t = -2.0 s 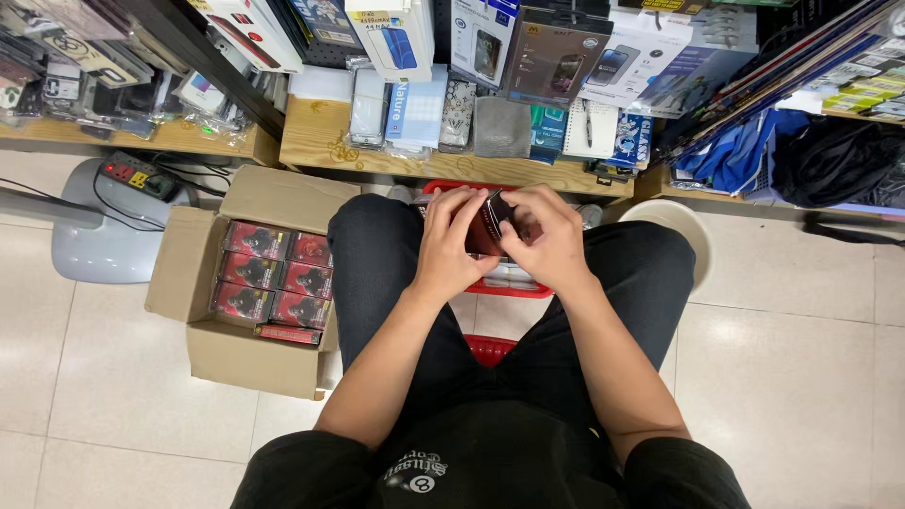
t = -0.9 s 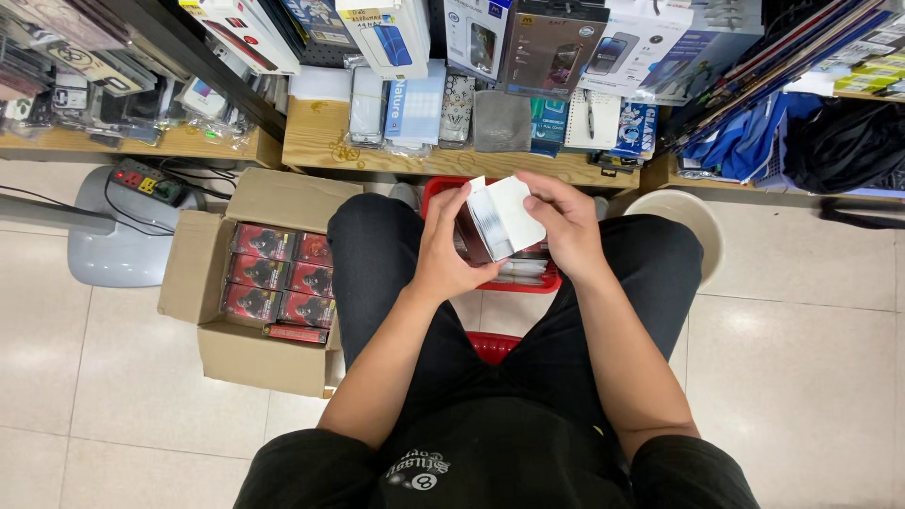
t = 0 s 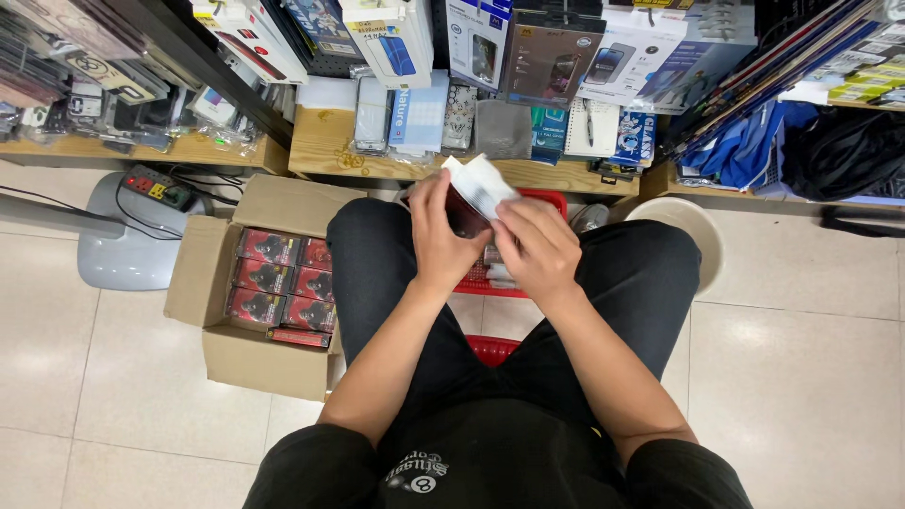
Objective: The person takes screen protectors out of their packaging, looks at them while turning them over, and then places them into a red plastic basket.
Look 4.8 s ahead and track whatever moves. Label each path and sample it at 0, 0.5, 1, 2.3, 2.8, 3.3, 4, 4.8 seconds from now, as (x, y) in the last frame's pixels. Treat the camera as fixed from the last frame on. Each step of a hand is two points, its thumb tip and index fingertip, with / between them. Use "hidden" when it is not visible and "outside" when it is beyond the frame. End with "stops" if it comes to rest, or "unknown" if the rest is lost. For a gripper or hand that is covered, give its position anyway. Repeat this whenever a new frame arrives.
dark red screen protector box: (474, 202) (448, 153) (440, 128) (464, 215) (466, 230) hidden hidden hidden
stack of white-sleeved screen protectors: hidden hidden (524, 194) (631, 121) (591, 130) (548, 192) (526, 189) (495, 167)
left hand: (488, 223)/(445, 172) (524, 184)/(571, 174) (477, 181)/(564, 161) (484, 197)/(442, 179) (474, 222)/(439, 208) (537, 123)/(552, 170) (522, 199)/(538, 192) (498, 207)/(491, 160)
right hand: (492, 216)/(493, 210) (518, 183)/(509, 185) (512, 186)/(519, 168) (658, 146)/(647, 148) (622, 148)/(621, 142) (577, 192)/(585, 170) (533, 159)/(546, 120) (543, 160)/(557, 149)

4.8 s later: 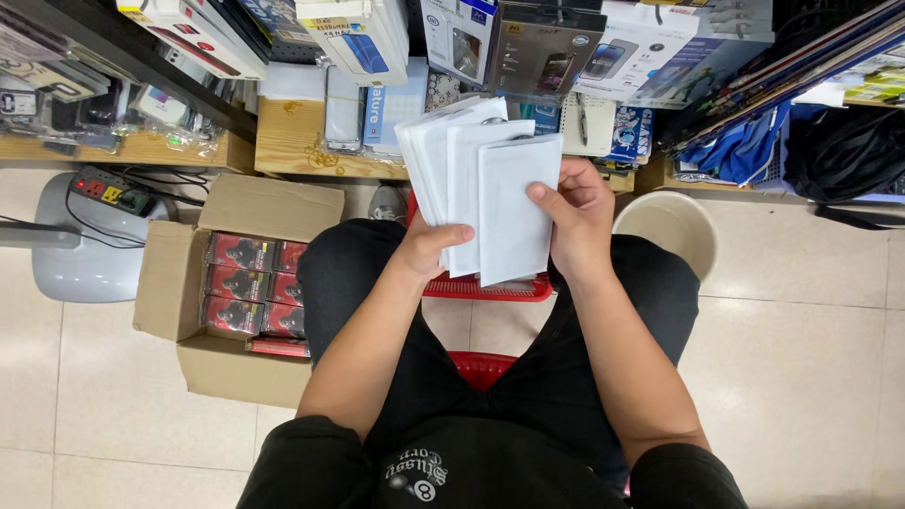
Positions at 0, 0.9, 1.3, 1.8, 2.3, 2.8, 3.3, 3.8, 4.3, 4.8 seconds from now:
stack of white-sleeved screen protectors: (478, 191) (502, 183) (502, 179) (496, 177) (497, 174) (481, 185) (443, 196) (450, 189) (494, 158) (485, 165)
white paper sleeve: hidden hidden hidden hidden hidden hidden hidden hidden (505, 155) (554, 138)
left hand: (482, 237)/(473, 181) (497, 192)/(489, 172) (485, 186)/(478, 172) (476, 175)/(473, 169) (444, 168)/(463, 161) (477, 171)/(465, 149) (439, 185)/(418, 98) (471, 199)/(430, 122) (484, 149)/(480, 134) (478, 146)/(471, 140)
right hand: (531, 184)/(547, 170) (538, 161)/(538, 164) (534, 158)/(533, 160) (538, 157)/(535, 160) (543, 155)/(537, 159) (506, 170)/(521, 148) (516, 178)/(481, 192) (493, 187)/(470, 196) (514, 164)/(513, 161) (568, 153)/(557, 151)

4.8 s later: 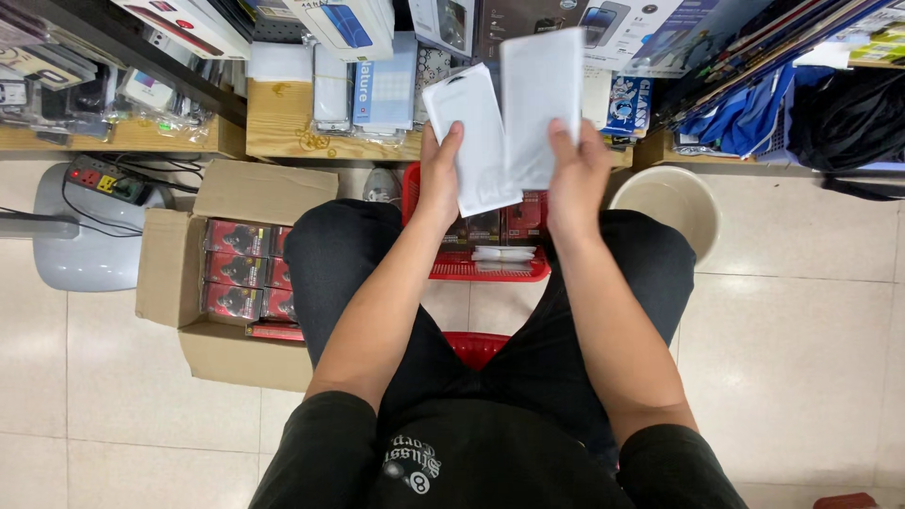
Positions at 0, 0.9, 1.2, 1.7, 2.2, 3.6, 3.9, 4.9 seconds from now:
stack of white-sleeved screen protectors: (471, 139) (513, 229) (519, 226) hidden hidden (524, 210) stops
white paper sleeve: (542, 107) (631, 111) (606, 91) (496, 139) (459, 143) (487, 169) (492, 172) (517, 213)
black glass screen protector: hidden hidden hidden hidden hidden (505, 89) (515, 87) (583, 119)
left hand: (463, 118)/(457, 114) (512, 216)/(492, 209) (512, 210)/(498, 202) (458, 76)/(532, 80) (409, 102)/(489, 97) (461, 124)/(529, 137) (468, 133)/(531, 144) (497, 168)/(561, 197)
right hand: (556, 123)/(545, 121) (650, 130)/(644, 131) (614, 108)/(613, 109) (505, 157)/(496, 163) (464, 207)/(466, 202) (531, 110)/(543, 40) (540, 109)/(551, 39) (658, 41)/(579, 40)

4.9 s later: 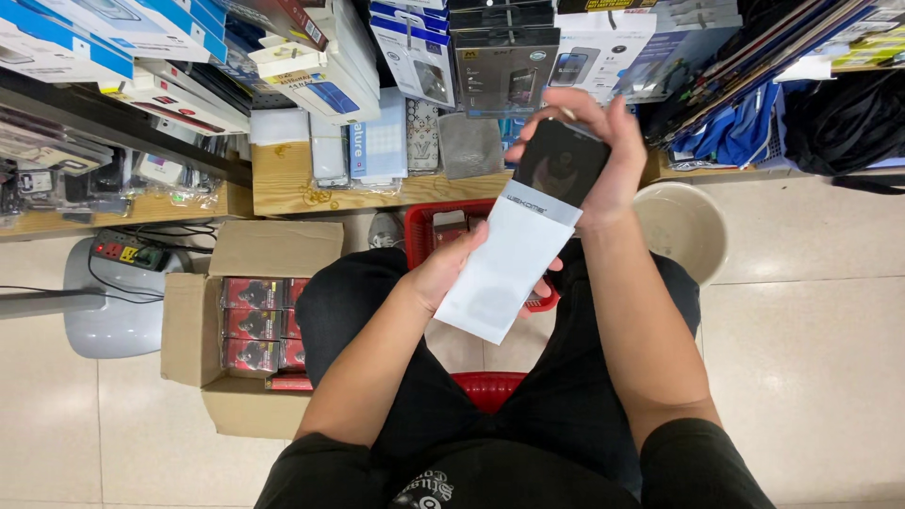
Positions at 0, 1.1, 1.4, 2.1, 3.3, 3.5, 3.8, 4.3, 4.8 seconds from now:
white paper sleeve: (506, 262) (443, 214) (431, 208) (439, 204) (435, 204) (419, 197) (380, 184) (358, 180) (383, 180)
black glass screen protector: (556, 173) (463, 216) (447, 210) (450, 207) (445, 206) (436, 200) (397, 187) (376, 179) (397, 184)
left hand: (481, 223)/(550, 240) (422, 179)/(497, 192) (399, 181)/(482, 185) (413, 190)/(467, 184) (412, 191)/(470, 181) (398, 181)/(452, 161) (348, 167)/(414, 146) (315, 162)/(384, 128) (341, 164)/(414, 137)
right hand: (617, 96)/(542, 102) (568, 107)/(570, 135) (562, 161)/(583, 191) (474, 217)/(469, 134) (467, 222)/(468, 139) (430, 259)/(416, 184) (406, 308)/(378, 244) (411, 314)/(381, 264) (431, 310)/(394, 256)

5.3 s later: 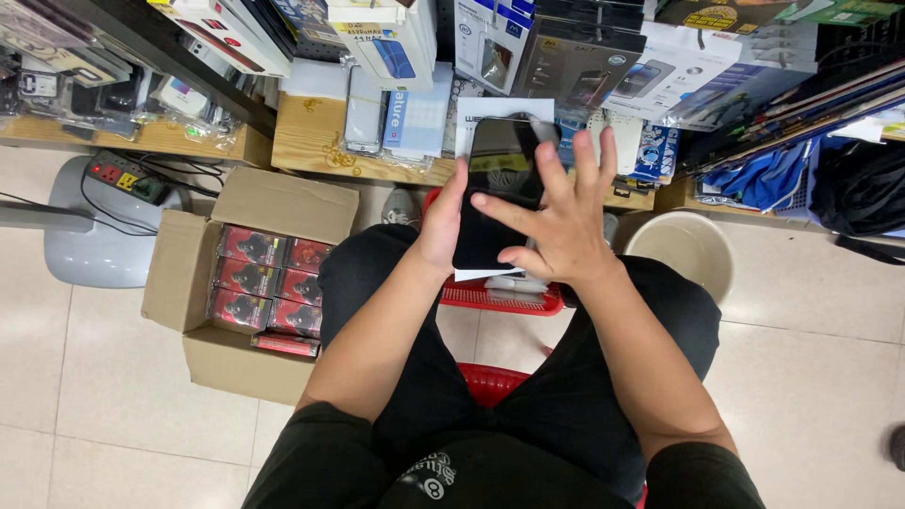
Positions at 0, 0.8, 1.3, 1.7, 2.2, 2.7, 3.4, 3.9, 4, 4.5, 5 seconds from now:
white paper sleeve: (492, 187) (499, 189) (518, 207) (505, 198) (503, 193) (498, 189) (485, 182) (452, 159) (452, 159) (441, 153) (447, 163)
black glass screen protector: (499, 192) (512, 195) (525, 210) (514, 202) (511, 201) (496, 191) (483, 187) (456, 166) (455, 166) (429, 157) (439, 163)
left hand: (453, 151)/(539, 163) (464, 148)/(534, 151) (479, 177)/(519, 173) (476, 175)/(524, 160) (468, 165)/(530, 170) (456, 146)/(532, 152) (445, 147)/(492, 143) (417, 124)/(472, 119) (414, 121)/(479, 111) (382, 130)/(427, 102) (384, 135)/(439, 125)
right hand: (496, 264)/(472, 204) (488, 256)/(465, 193) (506, 225)/(516, 147) (552, 206)/(556, 131) (563, 204)/(572, 125) (552, 212)/(544, 142) (531, 212)/(520, 142) (507, 261)/(485, 188) (510, 259)/(485, 187) (500, 259)/(482, 201) (455, 267)/(444, 210)

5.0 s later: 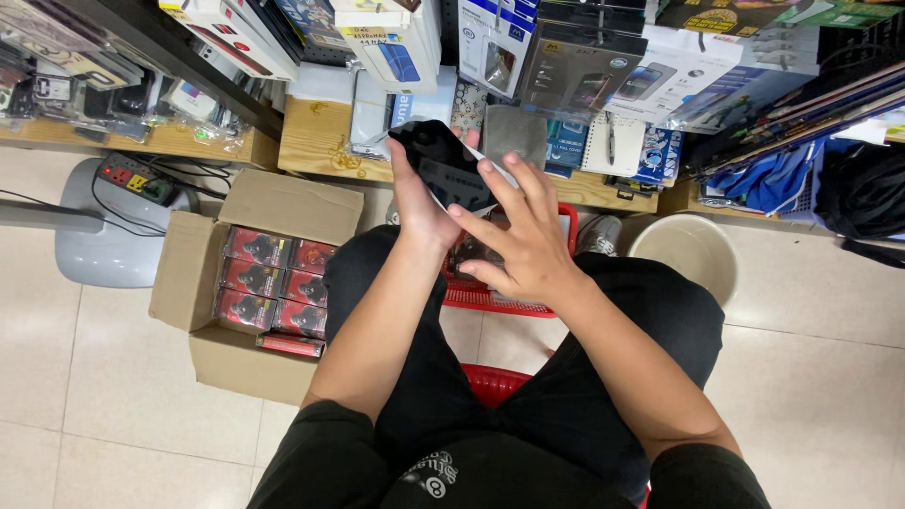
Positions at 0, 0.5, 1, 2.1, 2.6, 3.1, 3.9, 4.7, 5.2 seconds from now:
white paper sleeve: (451, 165) (451, 172) (453, 157) (534, 225) (540, 217) (547, 211) (488, 181) stops
black glass screen protector: (443, 165) (435, 165) (469, 163) (552, 205) (560, 211) (567, 201) (607, 200) (601, 197) (596, 197)
left hand: (389, 138)/(443, 128) (381, 136)/(440, 125) (447, 128)/(443, 117) (563, 274)/(557, 158) (555, 275)/(568, 179) (561, 270)/(573, 177) (503, 171)/(474, 124) (500, 169)/(482, 130) (497, 168)/(486, 133)
right hand: (458, 267)/(447, 211) (493, 243)/(488, 184) (489, 275)/(471, 224) (609, 217)/(581, 147) (650, 170)/(586, 133) (640, 147)/(578, 123) (688, 153)/(631, 109) (679, 154)/(626, 108) (668, 160)/(610, 109)

